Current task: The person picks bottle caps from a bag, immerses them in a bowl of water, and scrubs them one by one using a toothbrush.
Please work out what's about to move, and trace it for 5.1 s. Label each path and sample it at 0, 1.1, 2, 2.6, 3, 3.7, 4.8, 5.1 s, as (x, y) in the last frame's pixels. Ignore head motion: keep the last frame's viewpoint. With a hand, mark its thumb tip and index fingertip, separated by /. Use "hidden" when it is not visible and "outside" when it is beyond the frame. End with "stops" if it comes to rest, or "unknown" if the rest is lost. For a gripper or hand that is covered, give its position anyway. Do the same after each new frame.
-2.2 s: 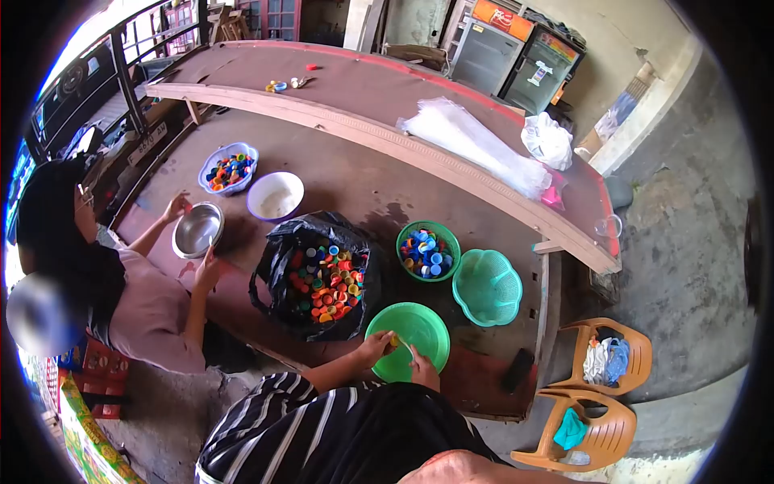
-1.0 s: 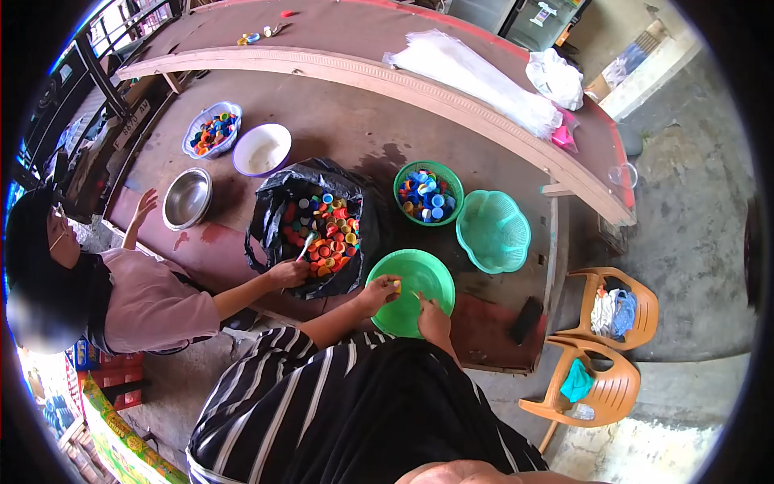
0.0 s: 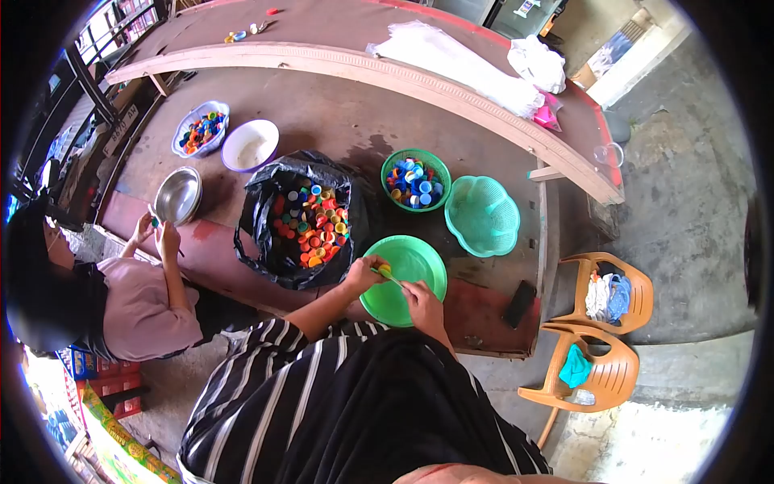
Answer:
white and green toothbrush: (398, 282) (419, 279) (409, 288) (398, 296) (399, 300) (406, 294) (403, 279) (401, 277)
yellow bottle cap: (385, 270) (391, 253) (406, 199) stops
left hand: (391, 277)/(387, 264) (392, 261)/(393, 250) (304, 248)/(299, 240) (286, 231)/(284, 222) (283, 220)/(268, 202) (283, 218)/(280, 203) (288, 212)/(283, 205) (290, 217)/(284, 208)
right hand: (408, 290)/(404, 282) (426, 288)/(426, 282) (418, 297)/(418, 290) (407, 306)/(407, 298) (404, 312)/(405, 304) (410, 307)/(411, 300) (408, 291)/(409, 286) (406, 288)/(408, 282)

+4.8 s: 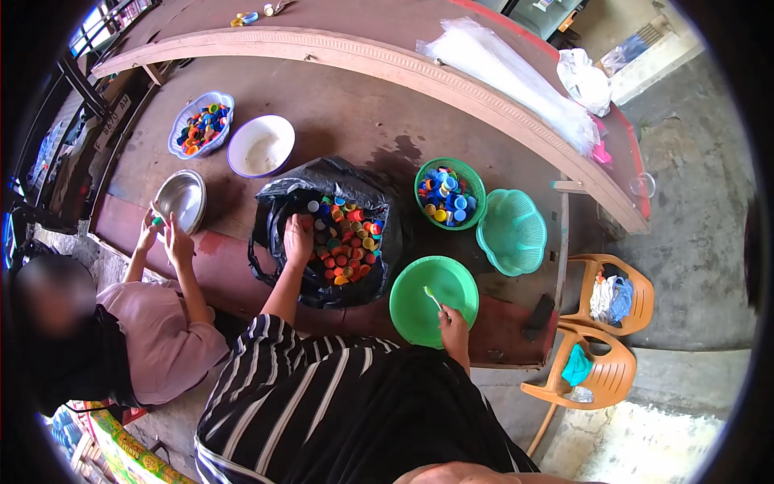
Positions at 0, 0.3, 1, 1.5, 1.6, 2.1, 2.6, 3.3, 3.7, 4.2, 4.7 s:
white and green toothbrush: (435, 301) (433, 299) (437, 298) (433, 305) (437, 307) (442, 316) (442, 303) (444, 298) (438, 305) (438, 302) (446, 298)
orange bottle cap: hidden hidden hidden (403, 286) (411, 297) (427, 306) (417, 296) (415, 293) (414, 294) (411, 295) (419, 292)
left hand: (309, 226)/(304, 218) (312, 232)/(305, 222) (309, 225)/(307, 220) (399, 279)/(403, 277) (409, 284)/(414, 286) (423, 292)/(429, 292) (413, 283)/(422, 286) (421, 298)/(420, 288) (425, 302)/(419, 294) (422, 301)/(419, 289) (422, 292)/(421, 289)
right hand: (441, 314)/(441, 307) (439, 310)/(440, 303) (441, 316)/(445, 302) (436, 322)/(438, 309) (439, 326)/(442, 311) (444, 336)/(446, 318) (449, 320)/(451, 298) (449, 312)/(448, 295) (449, 324)/(449, 305) (447, 320)/(444, 302) (450, 314)/(452, 298)

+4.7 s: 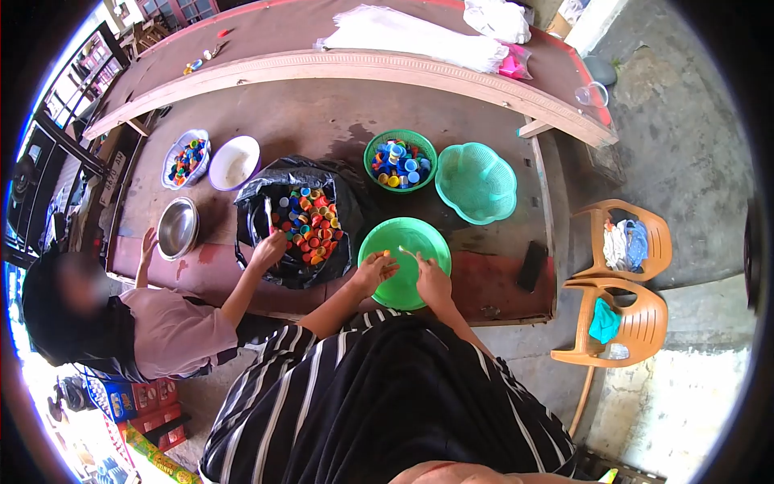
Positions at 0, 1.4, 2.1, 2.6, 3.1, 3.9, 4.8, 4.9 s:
white and green toothbrush: (412, 255) (412, 256) (408, 263) (395, 234) (400, 257) (413, 254) stops
left hand: (387, 254)/(389, 253) (375, 242)/(389, 255) (381, 240)/(390, 247) (382, 240)/(392, 248) (379, 237)/(388, 243) (381, 239)/(391, 246) (397, 264)/(392, 254) (395, 265)/(391, 254)
right hand: (420, 271)/(419, 255) (423, 274)/(418, 258) (417, 276)/(412, 257) (409, 255)/(405, 237) (411, 273)/(405, 252) (424, 268)/(417, 252) (430, 274)/(421, 258) (429, 273)/(419, 259)

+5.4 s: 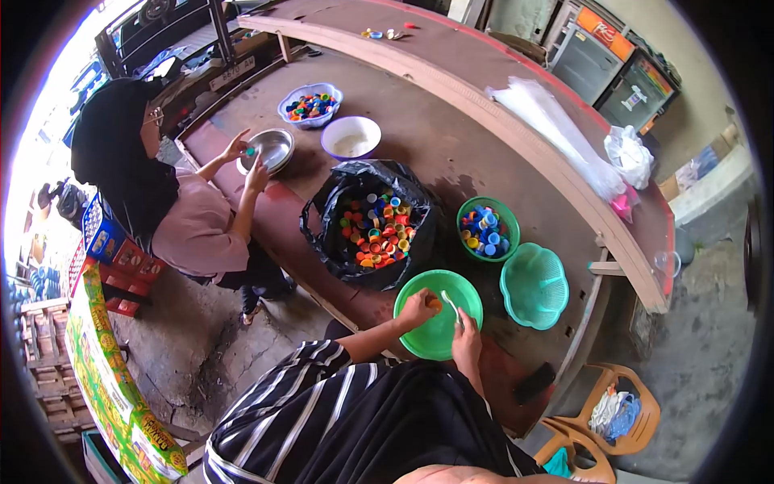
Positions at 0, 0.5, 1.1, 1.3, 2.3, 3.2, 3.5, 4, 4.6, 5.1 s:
white and green toothbrush: (453, 307) (464, 313) (455, 303) (450, 309) (448, 318) (443, 319) (458, 318) (457, 326) (469, 312) (460, 321)
orange bottle cap: (433, 304) (435, 308) (429, 302) (421, 299) (422, 310) (431, 300) (444, 293) (488, 230) stops
left hand: (439, 307)/(435, 296) (438, 307)/(436, 299) (434, 302)/(433, 294) (427, 299)/(426, 294) (429, 294)/(436, 302) (436, 296)/(437, 296) (445, 304)/(450, 288) (494, 249)/(500, 229) (373, 242)/(371, 228) (376, 268)/(378, 246)
right hand: (458, 324)/(460, 309) (469, 326)/(471, 322) (462, 314)/(462, 311) (456, 319)/(456, 317) (445, 334)/(448, 314) (450, 338)/(451, 322) (462, 338)/(465, 322) (463, 345)/(465, 331) (476, 330)/(478, 317) (462, 340)/(469, 325)

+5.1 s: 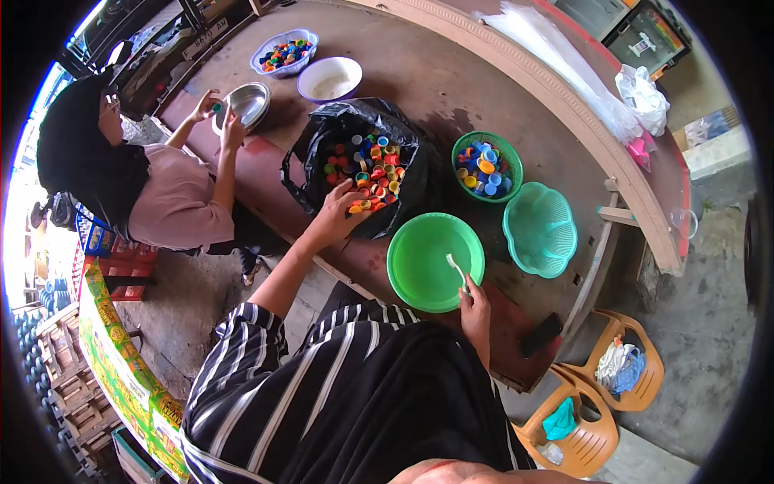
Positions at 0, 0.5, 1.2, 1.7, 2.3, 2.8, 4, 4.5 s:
white and green toothbrush: (458, 270) (457, 265) (453, 269) (454, 268) (457, 270) (457, 273) (440, 264) (437, 270)
left hand: (362, 216)/(361, 192) (283, 176)/(241, 141) unknown
right hand: (462, 292)/(469, 274) (457, 289)/(468, 270) (453, 292)/(463, 273) (455, 291)/(463, 272) (458, 292)/(466, 274) (458, 295)/(465, 278) (445, 283)/(444, 265) (447, 283)/(440, 270)

